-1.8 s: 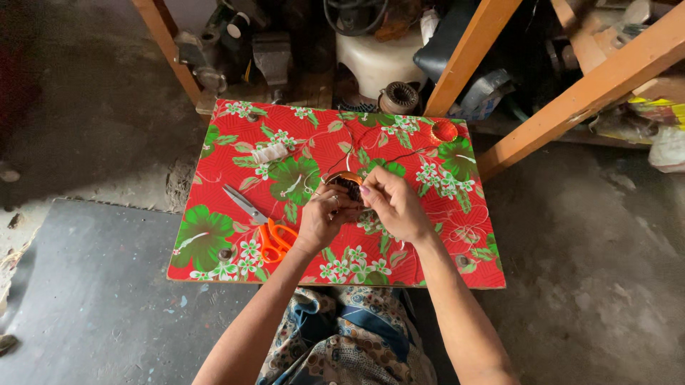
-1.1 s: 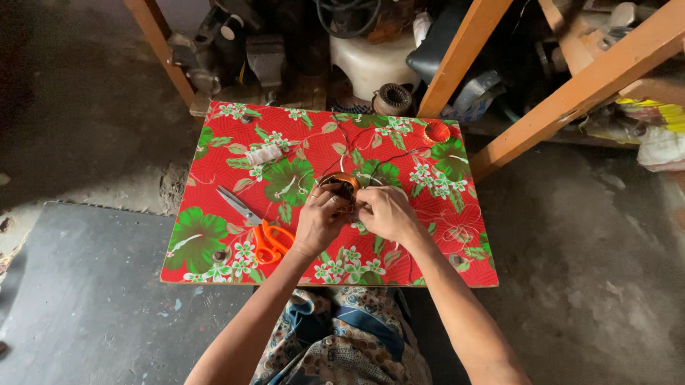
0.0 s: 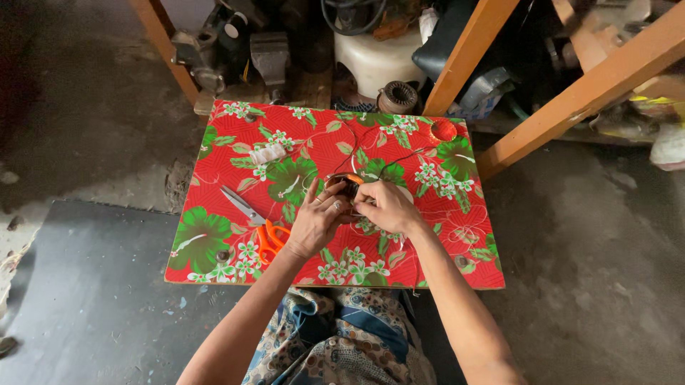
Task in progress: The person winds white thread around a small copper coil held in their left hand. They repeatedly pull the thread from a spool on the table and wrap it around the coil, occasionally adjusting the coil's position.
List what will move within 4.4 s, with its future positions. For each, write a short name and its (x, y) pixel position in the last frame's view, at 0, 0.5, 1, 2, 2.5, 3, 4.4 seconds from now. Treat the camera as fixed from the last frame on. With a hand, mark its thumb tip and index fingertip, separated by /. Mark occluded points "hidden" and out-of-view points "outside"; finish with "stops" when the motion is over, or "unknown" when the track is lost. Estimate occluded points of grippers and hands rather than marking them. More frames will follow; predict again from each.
right hand: (359, 208)/(362, 207) (359, 228)/(364, 227) (356, 226)/(364, 229) (357, 220)/(367, 223) (358, 227)/(364, 230) (356, 199)/(364, 195) (383, 208)/(372, 196)

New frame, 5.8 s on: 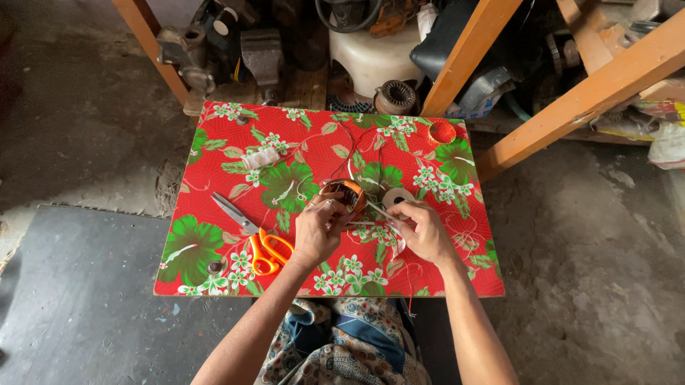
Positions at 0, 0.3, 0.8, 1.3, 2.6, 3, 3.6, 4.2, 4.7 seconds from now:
right hand: (395, 223)/(390, 216) (381, 230)/(382, 221) (369, 238)/(370, 218) (369, 229)/(366, 220) (353, 244)/(368, 223) (357, 241)/(364, 223) (360, 244)/(368, 221) (361, 240)/(363, 224) (361, 230)/(362, 223)

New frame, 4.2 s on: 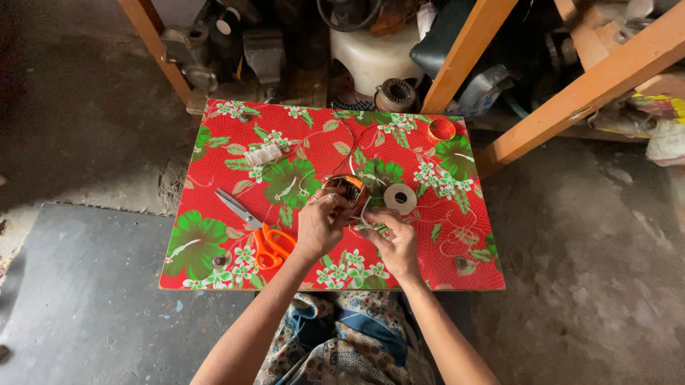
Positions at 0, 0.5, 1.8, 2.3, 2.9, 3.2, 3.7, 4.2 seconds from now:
right hand: (362, 232)/(365, 216) (363, 222)/(364, 215) (360, 222)/(366, 212) (365, 224)/(372, 214) (368, 224)/(374, 219) (374, 226)/(378, 221) (379, 229)/(383, 221) (381, 227)/(384, 221)

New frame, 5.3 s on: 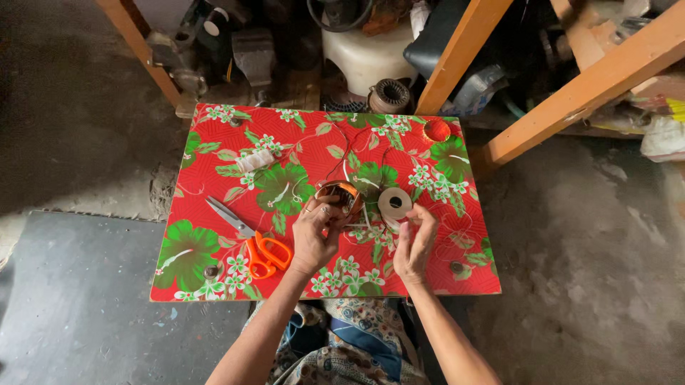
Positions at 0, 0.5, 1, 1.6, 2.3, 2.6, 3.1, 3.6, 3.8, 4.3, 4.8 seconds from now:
left hand: (343, 218)/(338, 216) (344, 218)/(339, 216) (343, 219)/(339, 217) (342, 218)/(339, 215) (343, 221)/(339, 219) (346, 231)/(345, 230) (343, 231)/(343, 230) (344, 227)/(342, 224) (344, 226)/(343, 221) (344, 217)/(339, 215) (345, 217)/(340, 214)
right hand: (400, 224)/(412, 207) (401, 222)/(409, 208) (384, 230)/(396, 216) (374, 233)/(386, 224) (375, 236)/(391, 212) (400, 204)/(397, 195) (353, 164)/(352, 162) (374, 169)/(375, 165) (377, 178)/(378, 175) (385, 201)/(382, 197) (375, 218)/(375, 207)

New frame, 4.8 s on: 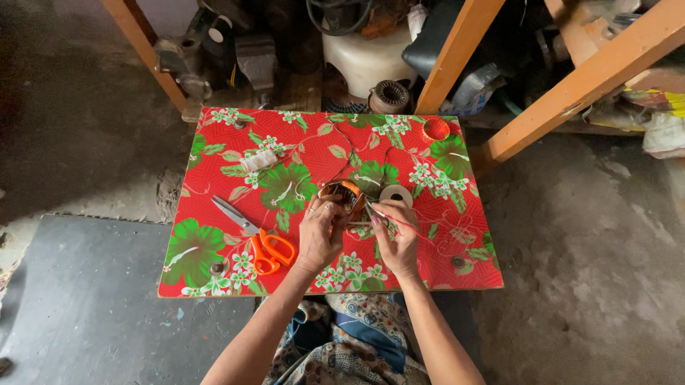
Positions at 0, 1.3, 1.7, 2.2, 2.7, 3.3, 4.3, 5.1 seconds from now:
right hand: (374, 217)/(374, 205) (369, 218)/(373, 208) (368, 216)/(372, 201) (369, 214)/(361, 200) (370, 217)/(376, 202) (369, 217)/(372, 206) (369, 218)/(369, 206) (372, 223)/(365, 207)

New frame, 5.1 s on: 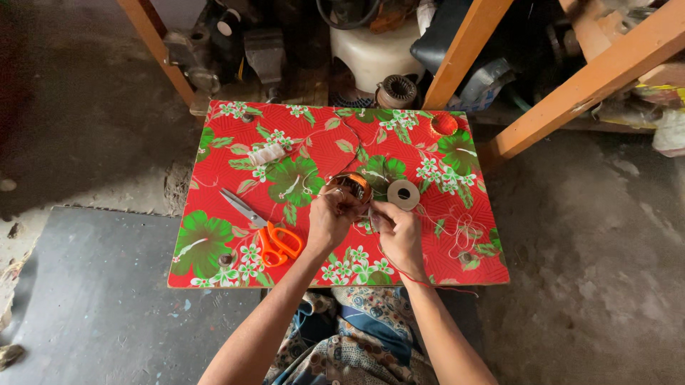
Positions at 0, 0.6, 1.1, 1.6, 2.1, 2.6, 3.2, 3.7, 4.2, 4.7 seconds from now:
right hand: (379, 217)/(372, 201) (373, 214)/(371, 201) (369, 223)/(369, 199) (360, 230)/(368, 203) (361, 228)/(369, 201) (356, 228)/(367, 200) (373, 220)/(376, 213) (377, 213)/(377, 207) (381, 206)/(370, 187) (371, 207)/(362, 192)

